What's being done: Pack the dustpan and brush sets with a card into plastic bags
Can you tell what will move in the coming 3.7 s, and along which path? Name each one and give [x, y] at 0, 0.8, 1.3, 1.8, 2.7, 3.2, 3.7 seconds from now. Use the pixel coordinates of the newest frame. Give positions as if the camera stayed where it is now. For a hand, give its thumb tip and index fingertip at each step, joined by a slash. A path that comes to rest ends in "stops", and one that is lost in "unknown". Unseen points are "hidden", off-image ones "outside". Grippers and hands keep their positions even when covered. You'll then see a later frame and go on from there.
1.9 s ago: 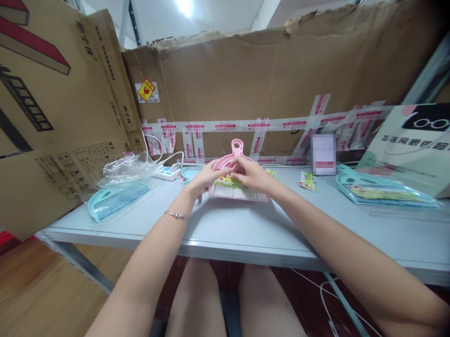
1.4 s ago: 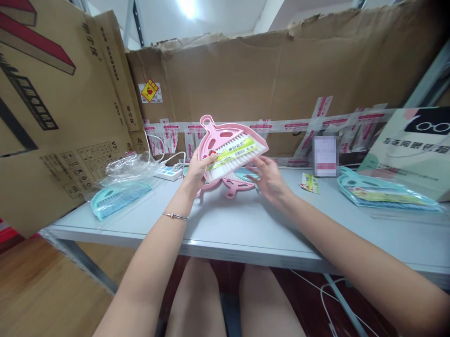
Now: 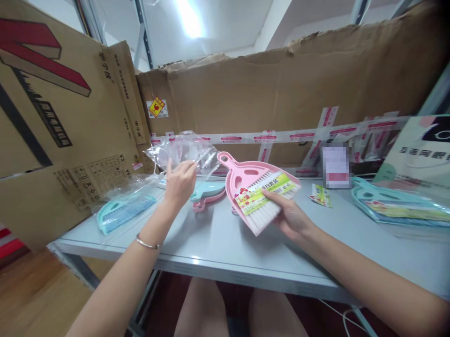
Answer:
pink dustpan and brush set: [255, 190] [258, 194] [256, 191] [243, 190] [239, 192] [243, 191] [243, 189]
green and yellow label card: [264, 192] [268, 194] [264, 194] [248, 194] [241, 189] [246, 183] [247, 183]
clear plastic bag: [183, 154] [234, 164] [238, 169] [234, 180] [242, 189] stops
left hand: [195, 173]/[202, 167] [235, 201]/[249, 189] [222, 184]/[215, 164] [241, 200]/[236, 185] [231, 193]/[233, 186] [238, 218]/[229, 175] [238, 216]/[226, 175]
right hand: [260, 190]/[261, 182] [260, 193]/[262, 185] [260, 193]/[262, 187] [243, 193]/[247, 186] [258, 189]/[257, 187] [264, 184]/[267, 191] [264, 184]/[265, 188]

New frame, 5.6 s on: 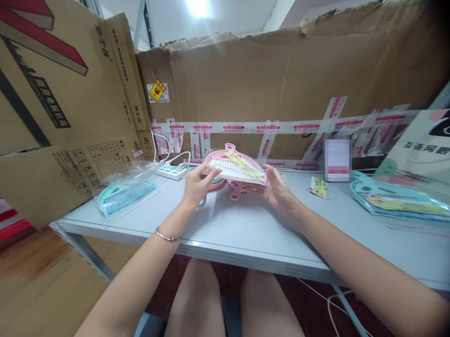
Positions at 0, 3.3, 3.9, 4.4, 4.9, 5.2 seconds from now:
pink dustpan and brush set: [236, 169] [400, 194] stops
green and yellow label card: [243, 165] [403, 190] stops
clear plastic bag: [236, 169] [401, 198] stops
teal dustpan: [215, 181] [201, 151] [254, 166] [242, 183] [238, 179] [241, 179]
teal hand brush: hidden [261, 180] [261, 180] [265, 172] [269, 164] [271, 160]
left hand: [220, 170]/[218, 173] [186, 153]/[179, 147] [238, 151]/[234, 131] [232, 166]/[235, 166] [229, 167]/[234, 161] [236, 166]/[243, 161]
right hand: [265, 167]/[256, 164] [366, 152]/[381, 135] [259, 156]/[261, 157] [253, 191]/[249, 186] [266, 184]/[256, 182] [285, 152]/[290, 146]

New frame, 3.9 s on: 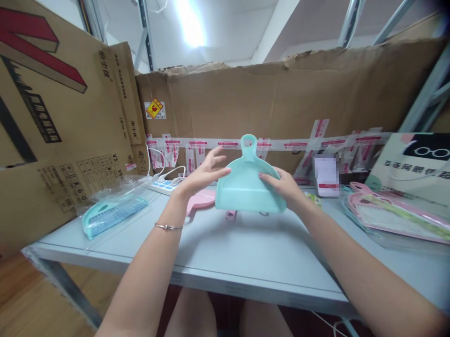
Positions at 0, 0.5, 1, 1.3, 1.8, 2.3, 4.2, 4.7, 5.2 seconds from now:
teal dustpan: [249, 184] [238, 202] [234, 197] [237, 197] [237, 197] [230, 192] [233, 194] [230, 189] [225, 181]
teal hand brush: [264, 213] [265, 199] [265, 186] [266, 178] [294, 190] [235, 201] [233, 198] [231, 192] [228, 184]
green and yellow label card: [314, 199] [314, 199] [314, 199] [314, 199] [314, 199] [314, 199] [311, 205] [288, 181] [273, 182]
left hand: [233, 171]/[229, 150] [228, 184]/[231, 183] [224, 185]/[229, 179] [231, 184]/[239, 179] [230, 183]/[238, 178] [235, 177]/[239, 181] [228, 184]/[225, 184] [222, 180]/[220, 181] [219, 173]/[219, 176]
right hand: [254, 175]/[255, 175] [250, 209]/[245, 203] [261, 202]/[252, 199] [278, 170]/[283, 165] [301, 146]/[300, 138] [239, 169]/[239, 155] [297, 198]/[309, 194] [280, 180]/[293, 167] unknown

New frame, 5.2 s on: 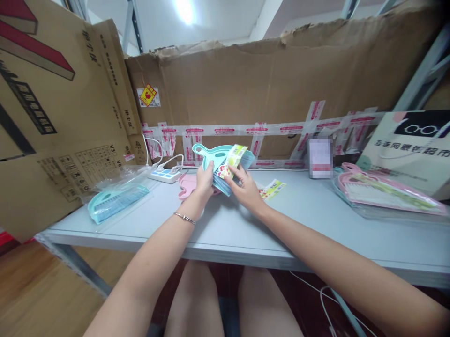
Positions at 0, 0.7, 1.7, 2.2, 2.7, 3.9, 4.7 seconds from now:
teal dustpan: [222, 166] [222, 166] [227, 188] [229, 191] [237, 185] [233, 176] [220, 173]
teal hand brush: [224, 168] [223, 168] [229, 189] [232, 192] [239, 187] [233, 176] [221, 173]
green and yellow label card: [266, 164] [236, 166] [243, 182] [242, 184] [247, 179] [239, 184] [228, 180]
clear plastic bag: [121, 178] [121, 178] [125, 160] [198, 144] [216, 155] [231, 171] [227, 183]
left hand: [216, 158]/[216, 161] [226, 171]/[220, 160] [132, 171]/[139, 167] [186, 173]/[197, 159] [219, 181]/[229, 171] [232, 187]/[229, 184] [215, 193]/[214, 178]

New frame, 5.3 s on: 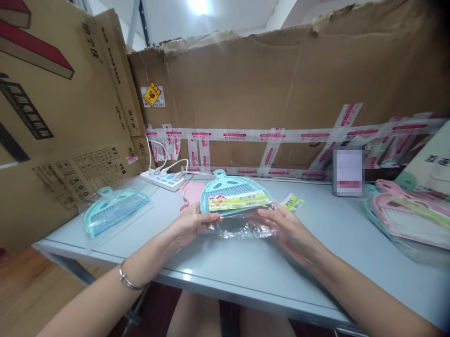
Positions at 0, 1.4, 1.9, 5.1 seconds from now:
teal dustpan: [233, 194] [246, 196] [239, 189] [394, 202]
teal hand brush: [233, 193] [246, 195] [239, 189] [395, 204]
green and yellow label card: [238, 200] [253, 207] [246, 203] [399, 219]
clear plastic bag: [238, 213] [248, 200] [241, 193] [393, 209]
pink dustpan: [193, 192] [193, 192] [193, 192] [213, 182]
left hand: [223, 216]/[220, 206] [234, 210]/[233, 211] [219, 199]/[211, 184] [207, 158]/[207, 146]

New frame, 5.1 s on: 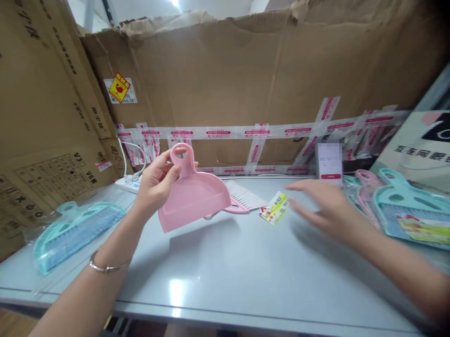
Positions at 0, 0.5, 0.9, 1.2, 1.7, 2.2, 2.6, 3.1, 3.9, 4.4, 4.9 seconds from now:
pink dustpan: [193, 195] [195, 206] [201, 204] [207, 205] [212, 208] [232, 209] [229, 210] [230, 217] [236, 230] stops
pink hand brush with white bristles: [238, 199] [236, 195] [274, 154] [249, 200] [236, 209] [236, 207] [229, 206] [229, 210] [235, 221] stops
left hand: [184, 165]/[186, 150] [184, 171]/[189, 159] [192, 173]/[195, 158] [215, 181]/[218, 166] [217, 188]/[221, 185] [229, 195]/[228, 185] [221, 192]/[221, 189] [222, 194]/[223, 203] [229, 204]/[225, 217] [230, 206]/[227, 216] [229, 206]/[228, 215]
right hand: [286, 196]/[283, 191] [241, 203]/[241, 205] [284, 153]/[293, 162] [267, 188]/[266, 193] [250, 194]/[254, 205] [246, 193]/[251, 198] [241, 191]/[244, 190] [241, 198]/[237, 200] [228, 188]/[231, 196] [229, 190]/[231, 198] [227, 191]/[231, 199]

